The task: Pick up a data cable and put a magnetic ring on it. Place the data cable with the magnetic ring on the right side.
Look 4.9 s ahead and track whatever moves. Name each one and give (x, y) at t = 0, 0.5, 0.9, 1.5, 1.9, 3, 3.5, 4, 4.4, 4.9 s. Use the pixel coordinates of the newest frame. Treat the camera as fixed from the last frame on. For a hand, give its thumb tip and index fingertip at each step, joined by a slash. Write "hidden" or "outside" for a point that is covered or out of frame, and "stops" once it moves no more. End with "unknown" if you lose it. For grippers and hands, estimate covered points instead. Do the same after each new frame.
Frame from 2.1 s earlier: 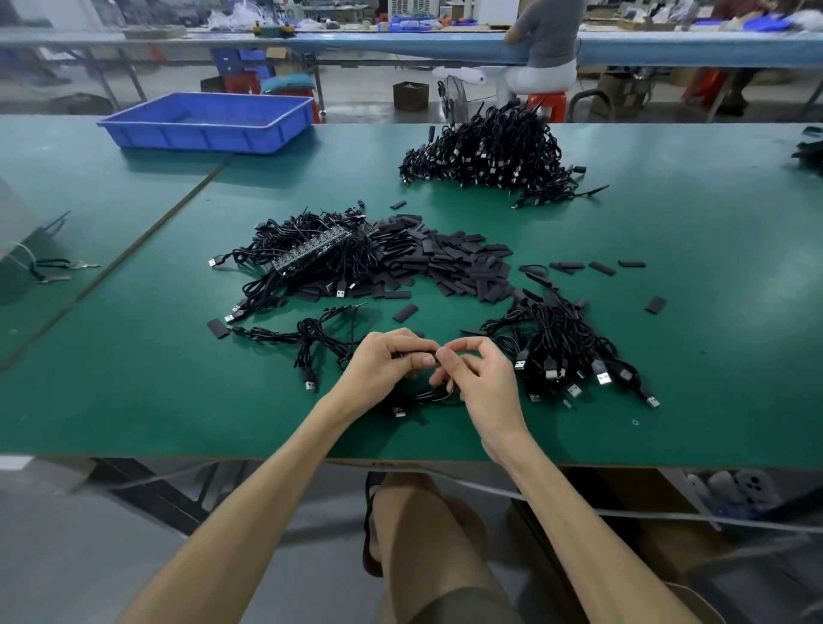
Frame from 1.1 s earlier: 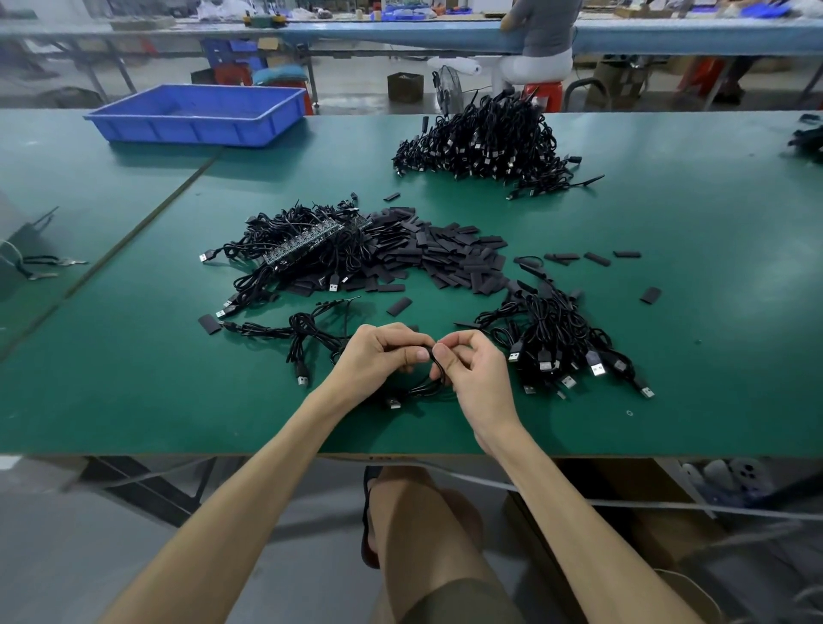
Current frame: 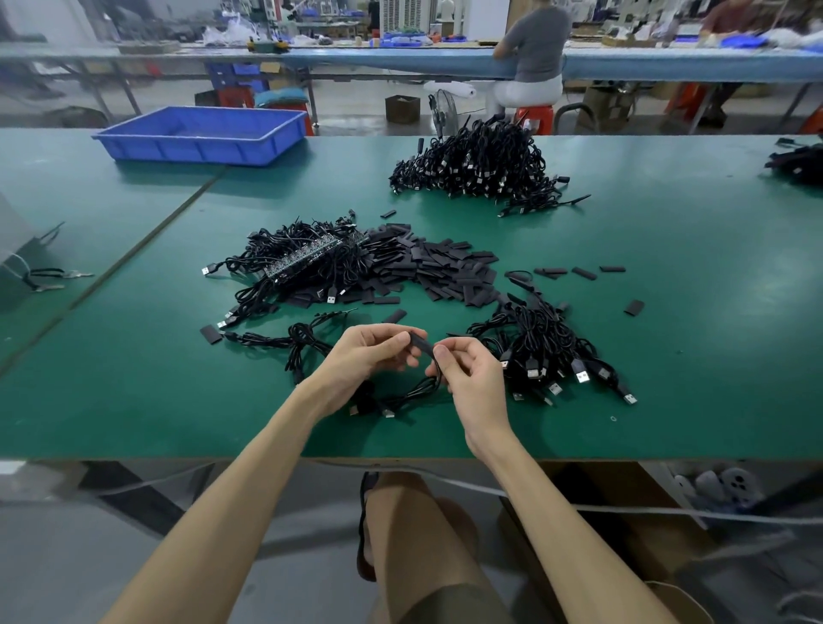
black coiled USB cable: (415, 392) (405, 386) (456, 331) hidden hidden hidden hidden hidden hidden hidden
black coiled USB cable: hidden hidden hidden hidden hidden (422, 453) (418, 455) (412, 441) (413, 442) (415, 433)
flat black magnetic ring sleeve: (420, 344) (447, 328) (494, 293) hidden hidden hidden hidden hidden hidden hidden
left hand: (408, 338)/(423, 336) (442, 378)/(441, 371) (483, 296)/(484, 293) (462, 285)/(472, 282) (330, 322)/(320, 311) (423, 352)/(417, 348) (415, 359)/(402, 357) (329, 329)/(320, 325) (429, 363)/(429, 355) (426, 353)/(424, 347)
right hand: (438, 347)/(436, 349) (455, 344)/(454, 343) (449, 352)/(434, 350) (437, 354)/(435, 346) (427, 355)/(425, 351) (434, 354)/(428, 363) (427, 355)/(424, 366) (444, 342)/(436, 349) (444, 344)/(444, 346) (446, 344)/(443, 345)

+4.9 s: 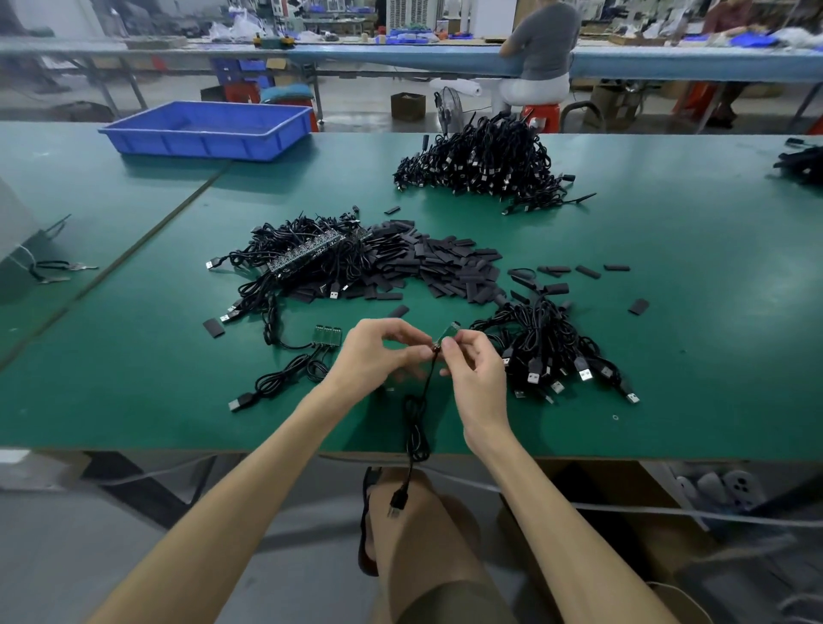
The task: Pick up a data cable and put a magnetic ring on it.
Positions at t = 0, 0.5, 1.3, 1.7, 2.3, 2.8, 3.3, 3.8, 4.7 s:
black coiled USB cable: (415, 428) (427, 429) (428, 435) (440, 440) (438, 441) (439, 444) (440, 447) (442, 445) (444, 435)
flat black magnetic ring sleeve: (402, 341) (403, 343) (407, 340) (405, 341) (399, 350) (397, 355) (407, 358) (413, 362) (404, 361)
left hand: (428, 348)/(426, 343) (404, 345)/(400, 337) (395, 341)/(408, 340) (394, 342)/(409, 340) (383, 348)/(403, 349) (384, 352)/(401, 354) (392, 355)/(408, 354) (409, 369)/(414, 367) (395, 363)/(406, 359)
right hand: (448, 340)/(445, 341) (454, 338)/(442, 339) (438, 344)/(428, 360) (430, 346)/(423, 364) (425, 350)/(418, 364) (420, 354)/(412, 368) (418, 351)/(418, 357) (420, 352)/(420, 355) (412, 361)/(416, 367)

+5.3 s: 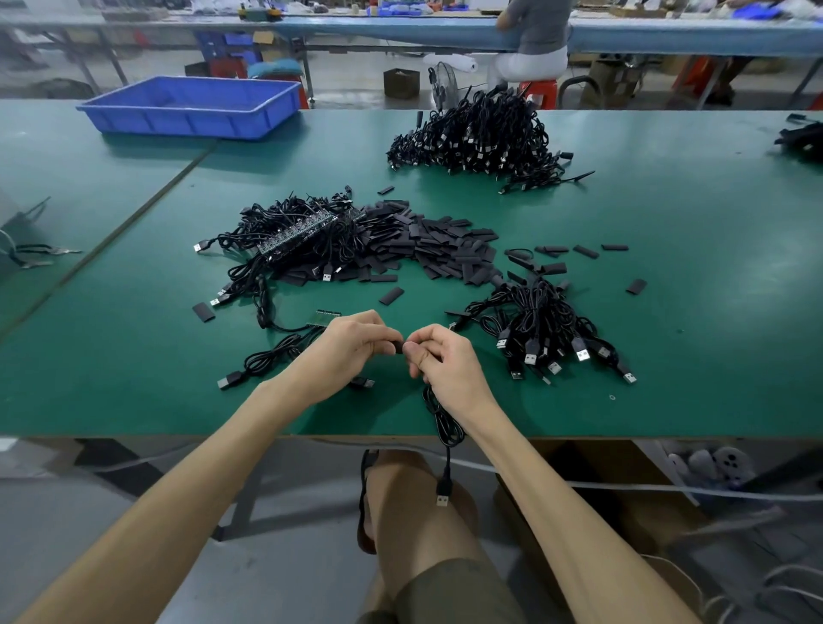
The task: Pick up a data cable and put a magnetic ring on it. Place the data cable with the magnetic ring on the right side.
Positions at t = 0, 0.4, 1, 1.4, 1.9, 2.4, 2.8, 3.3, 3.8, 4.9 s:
black coiled USB cable: (444, 416) (445, 415) (446, 416) (445, 414) (440, 410) (422, 367) (533, 302) hidden hidden hidden
black coiled USB cable: hidden hidden hidden hidden hidden hidden (316, 364) (316, 364) (319, 390) (356, 404)
flat black magnetic ring sleeve: (399, 346) (400, 339) (394, 341) (391, 339) (419, 313) (434, 308) hidden hidden hidden hidden
left hand: (369, 340)/(395, 342) (390, 340)/(395, 331) (384, 339)/(386, 331) (378, 334)/(386, 325) (392, 326)/(393, 314) (442, 337)/(439, 352) (554, 281)/(539, 291) (512, 267)/(505, 260) (337, 332)/(320, 319) (398, 344)/(399, 335)
right hand: (406, 344)/(407, 349) (411, 340)/(411, 347) (410, 341)/(407, 348) (406, 341)/(407, 348) (423, 329)/(423, 336) (462, 314)/(447, 321) (444, 343)/(433, 331) (442, 333)/(434, 342) (423, 327)/(425, 333) (404, 349)/(415, 353)

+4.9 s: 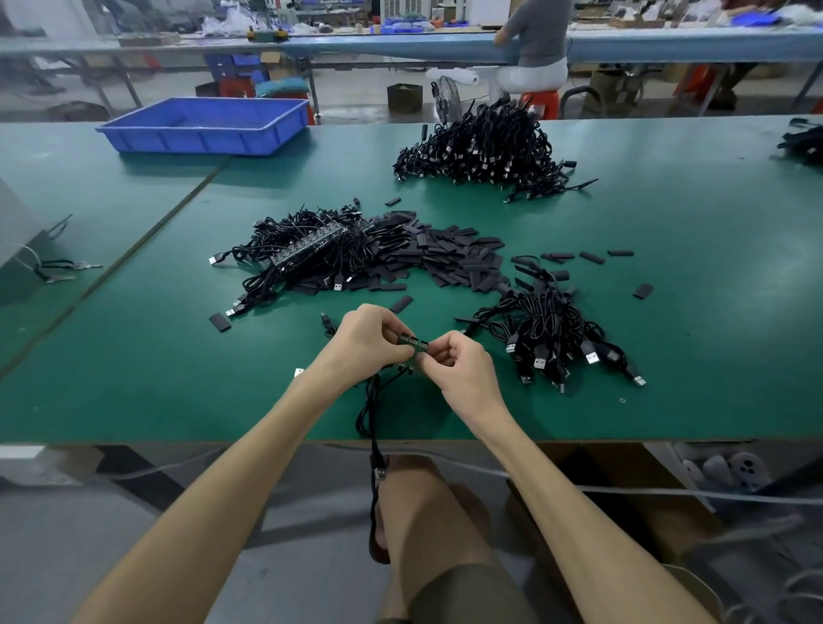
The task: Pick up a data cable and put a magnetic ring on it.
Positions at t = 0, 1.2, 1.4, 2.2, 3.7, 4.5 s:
black coiled USB cable: (370, 409) (443, 405) (446, 405) (454, 413) stops
flat black magnetic ring sleeve: (401, 304) (408, 301) (408, 304) (415, 332) (410, 342) (416, 349)
left hand: (409, 350)/(411, 342) (412, 306)/(404, 304) (410, 311)/(399, 305) (389, 334)/(412, 331) (385, 344)/(409, 334) (394, 353)/(418, 348)
right hand: (416, 355)/(426, 359) (437, 330)/(426, 340) (441, 328)/(429, 341) (435, 334)/(436, 349) (429, 337)/(429, 356) (422, 336)/(426, 345)

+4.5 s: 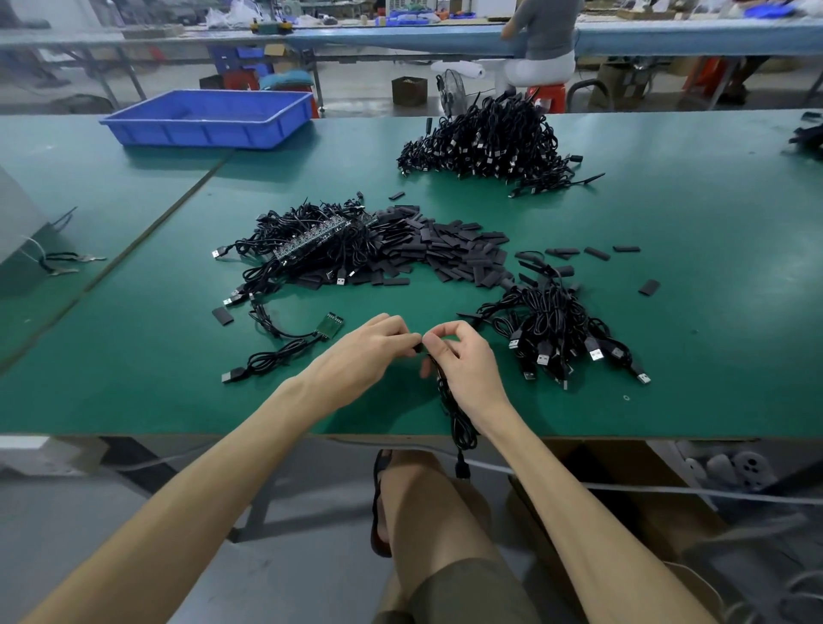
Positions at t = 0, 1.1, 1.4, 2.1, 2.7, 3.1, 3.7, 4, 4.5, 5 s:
black coiled USB cable: (458, 414) (442, 408) (435, 407) (438, 407) (437, 408) (438, 408) (441, 409) (441, 416) (445, 412) (439, 396)
flat black magnetic ring sleeve: (418, 345) (409, 343) (407, 344) (408, 351) (409, 353) (408, 353) (407, 354) (409, 359) (403, 355) (419, 329)
left hand: (396, 348)/(421, 344) (384, 345)/(407, 337) (383, 347)/(401, 337) (396, 349)/(406, 348) (398, 352)/(412, 354) (397, 354)/(410, 352) stops
right hand: (425, 331)/(428, 341) (417, 341)/(422, 345) (414, 354)/(419, 346) (418, 356)/(413, 351) (418, 356)/(413, 351) (415, 358)/(412, 348) (413, 357)/(413, 354) (412, 361)/(421, 355) (420, 358)/(422, 352) (436, 335)/(434, 328)

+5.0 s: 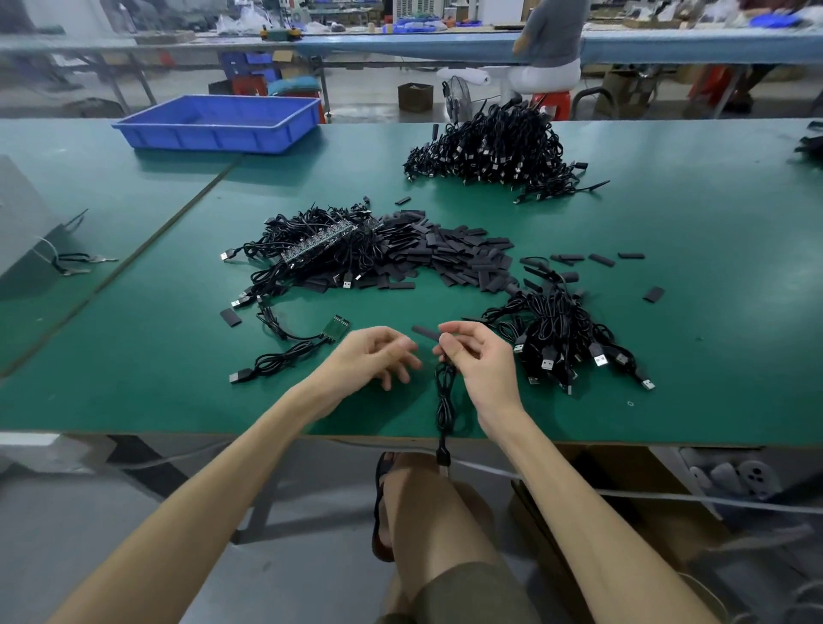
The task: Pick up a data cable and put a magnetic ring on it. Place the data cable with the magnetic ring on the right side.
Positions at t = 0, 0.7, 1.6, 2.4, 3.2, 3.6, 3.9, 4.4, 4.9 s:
black coiled USB cable: (445, 399) (540, 311) hidden hidden hidden hidden hidden hidden hidden
black coiled USB cable: (279, 360) (279, 360) (279, 360) (337, 364) (386, 395) (389, 392) (390, 384) (423, 393) (426, 393)
black coiled USB cable: (273, 323) (273, 323) (273, 323) hidden (342, 358) (339, 358) (313, 364) (290, 351) (290, 351)
flat black magnetic ring sleeve: hidden hidden hidden hidden hidden hidden hidden (393, 278) (424, 311)
left hand: (410, 342)/(415, 350) (534, 291)/(527, 303) (488, 275)/(493, 273) (384, 328)/(373, 325) (416, 342)/(416, 342) (422, 341)/(422, 342) (389, 319)/(391, 317) (381, 284)/(397, 269) (416, 310)/(418, 303)
right hand: (442, 339)/(441, 332) (462, 330)/(448, 344) (456, 341)/(448, 349) (431, 340)/(430, 338) (433, 344)/(435, 340) (435, 345)/(441, 350) (444, 337)/(442, 340) (454, 327)/(443, 329) (449, 333)/(437, 332)

